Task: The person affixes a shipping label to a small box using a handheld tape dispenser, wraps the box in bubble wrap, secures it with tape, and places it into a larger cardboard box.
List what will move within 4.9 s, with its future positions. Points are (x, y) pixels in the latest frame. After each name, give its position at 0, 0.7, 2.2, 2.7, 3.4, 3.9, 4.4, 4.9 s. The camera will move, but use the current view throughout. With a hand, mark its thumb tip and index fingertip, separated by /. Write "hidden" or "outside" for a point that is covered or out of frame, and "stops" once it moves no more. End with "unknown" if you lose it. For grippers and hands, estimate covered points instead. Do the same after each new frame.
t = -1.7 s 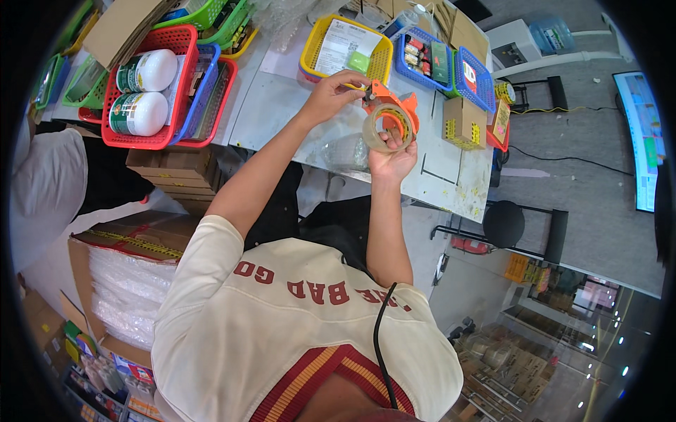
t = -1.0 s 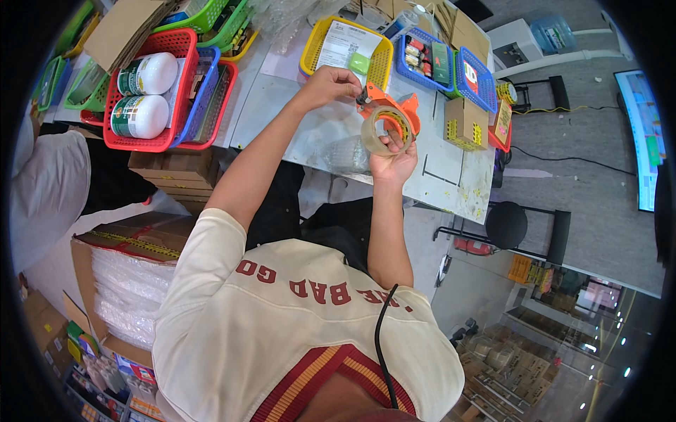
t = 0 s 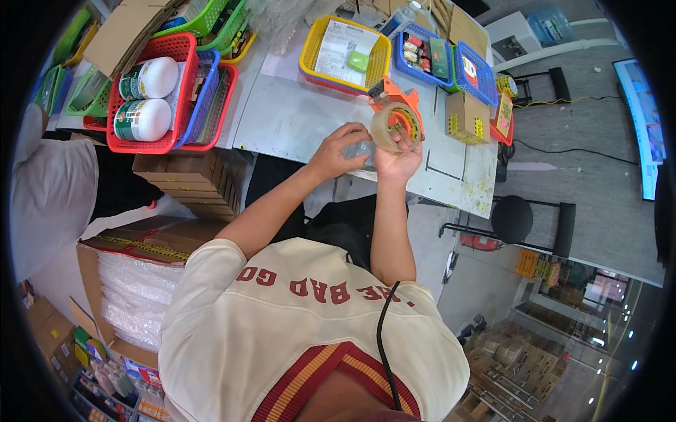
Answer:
orange dispenser with clear tape: (395, 118) (408, 129) (394, 158) (382, 240) (319, 251) (432, 178) (434, 165) (434, 165)
small bubble-wrapped box: (359, 152) (367, 152) (360, 155) (361, 132) (357, 126) (372, 140) (369, 144) (368, 145)
left hand: (365, 158)/(369, 139) (365, 157)/(368, 145) (363, 154)/(367, 143) (356, 110)/(357, 108) (344, 113)/(345, 106) (368, 155)/(364, 131) (364, 159)/(362, 133) (355, 156)/(353, 143)
right hand: (422, 132)/(416, 120) (441, 121)/(422, 108) (420, 152)/(408, 126) (450, 195)/(433, 141) (365, 294)/(339, 259) (419, 192)/(416, 191) (389, 171)/(405, 149) (375, 157)/(381, 141)

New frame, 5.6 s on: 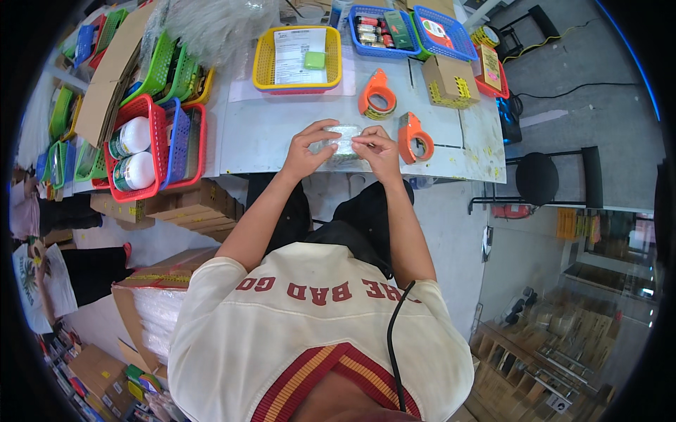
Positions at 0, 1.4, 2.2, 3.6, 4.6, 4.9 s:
orange dispenser with clear tape: (414, 139) (401, 200) (360, 227) (358, 206) (343, 153) (341, 151)
small bubble-wrapped box: (343, 143) (326, 137) (326, 137) (330, 143) (314, 137) (316, 138)
left hand: (333, 148)/(338, 135) (332, 159)/(348, 177) (340, 176)/(338, 177) (327, 146)/(330, 118) (324, 159)/(310, 117) (331, 163)/(327, 104)
right hand: (353, 147)/(353, 138) (418, 218)/(402, 208) (365, 251)/(367, 239) (364, 211)/(355, 209) (355, 142)/(349, 112) (357, 145)/(348, 109)

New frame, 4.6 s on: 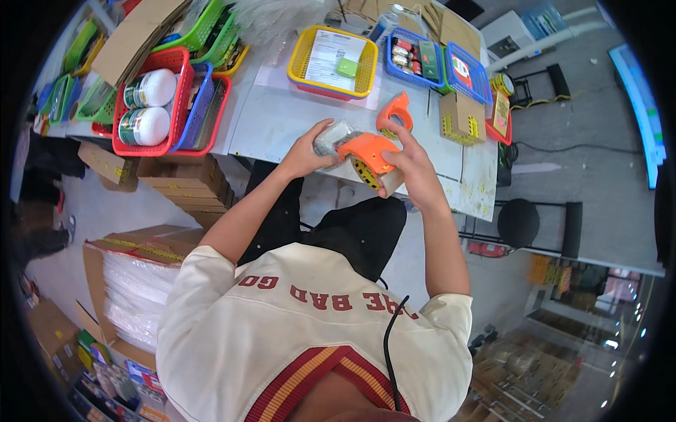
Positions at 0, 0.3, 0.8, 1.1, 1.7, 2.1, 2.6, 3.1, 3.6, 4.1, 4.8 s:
orange dispenser with clear tape: (372, 160) (372, 159) (376, 160) (377, 160) (376, 164) (372, 178) (371, 186) (366, 186) (362, 194) (343, 192) (346, 197)
small bubble-wrapped box: (334, 139) (340, 141) (344, 149) (346, 147) (341, 145) (338, 147) (339, 151) (335, 154) stops
left hand: (337, 163)/(332, 120) (345, 168)/(357, 112) (338, 171)/(355, 139) (345, 169)/(348, 139) (343, 169)/(353, 142) (333, 170)/(348, 143) (328, 168)/(354, 149) (327, 170)/(354, 156) (323, 171)/(354, 156) (331, 145)/(340, 125) (356, 140)/(344, 137)
right hand: (383, 154)/(380, 124) (385, 157)/(381, 122) (393, 165)/(383, 128) (394, 161)/(382, 129) (396, 167)/(381, 136) (384, 182)/(376, 158) (384, 188)/(376, 161) (378, 195)/(373, 165) (378, 208)/(369, 175) (345, 204)/(352, 170) (343, 207)/(360, 178)

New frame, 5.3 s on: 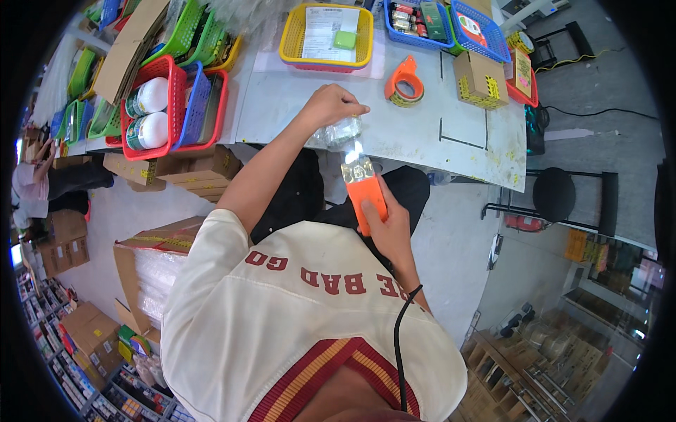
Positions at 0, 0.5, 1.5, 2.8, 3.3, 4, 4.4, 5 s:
orange dispenser with clear tape: (364, 195) (368, 184) (431, 132) stops
small bubble-wrapped box: (338, 131) (337, 126) (342, 119) (322, 133) (345, 130) (345, 124) (351, 127) (351, 122)
left hand: (367, 110)/(355, 110) (364, 115)/(352, 111) (344, 139)/(311, 99) (296, 125)/(294, 121) (339, 113)/(329, 112) (322, 122)/(326, 116) (334, 146)/(340, 125) (339, 143)/(343, 124)
right hand: (365, 200)/(378, 174) (372, 174)/(374, 162) (356, 150)/(367, 110) (351, 146)/(352, 124) (358, 125)/(371, 101) (366, 123)/(367, 123) (354, 142)/(360, 124) (365, 141)/(365, 122)

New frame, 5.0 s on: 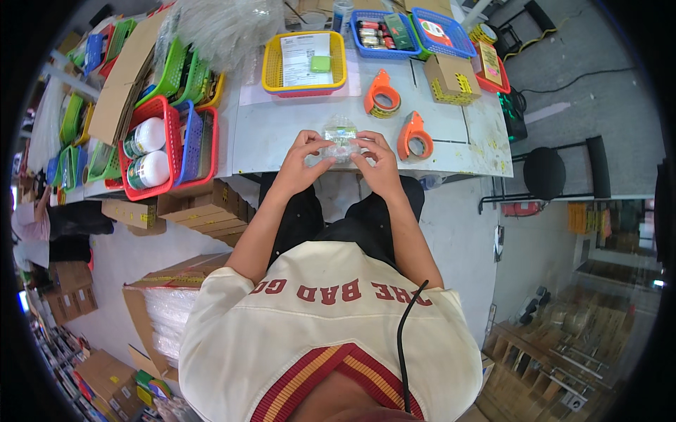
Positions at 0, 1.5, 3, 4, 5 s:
orange dispenser with clear tape: (414, 138) (416, 138) (363, 119) (362, 131) (365, 162)
left hand: (331, 162)/(332, 144) (337, 140)/(339, 126) (345, 147)/(346, 134) (347, 144)/(346, 134) (340, 141)/(341, 132)
right hand: (354, 157)/(352, 139) (400, 153)/(411, 146) (376, 92)/(369, 88) (379, 107)/(371, 98) (386, 165)/(385, 139)

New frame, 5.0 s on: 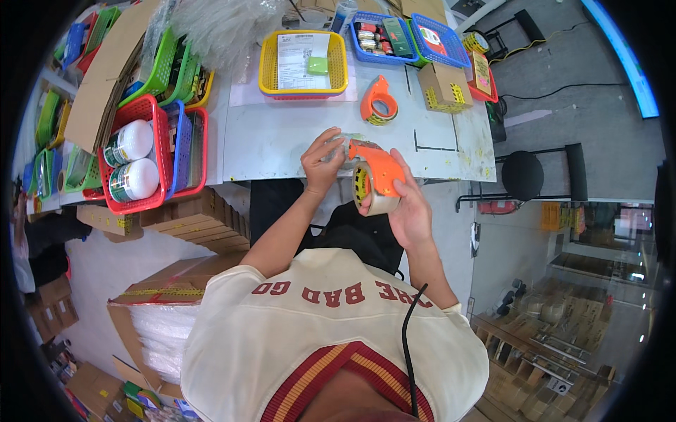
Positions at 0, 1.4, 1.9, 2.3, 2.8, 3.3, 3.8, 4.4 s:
orange dispenser with clear tape: (375, 177) (353, 192) (359, 201) (368, 214) (375, 209) (437, 155) stops
small bubble-wrapped box: (343, 153) (343, 152) (340, 153) (342, 153) (343, 149) (315, 149) (312, 158) (305, 155)
cardboard box with yellow tape: (445, 88) (445, 88) (445, 88) (445, 88) (445, 88) (445, 88) (447, 90) (463, 89)
left hand: (339, 149)/(341, 140) (364, 157)/(351, 144) (363, 150)/(347, 141) (363, 147)/(349, 139) (366, 144)/(349, 134) (313, 165)/(298, 126) (316, 180)/(288, 146) (310, 167)/(279, 142)
right hand: (396, 182)/(391, 152) (350, 209)/(365, 171) (361, 217)/(372, 182) (371, 226)/(374, 199) (389, 195)/(381, 193) (446, 106)/(471, 98) (443, 100)/(465, 89) (453, 106)/(490, 92)

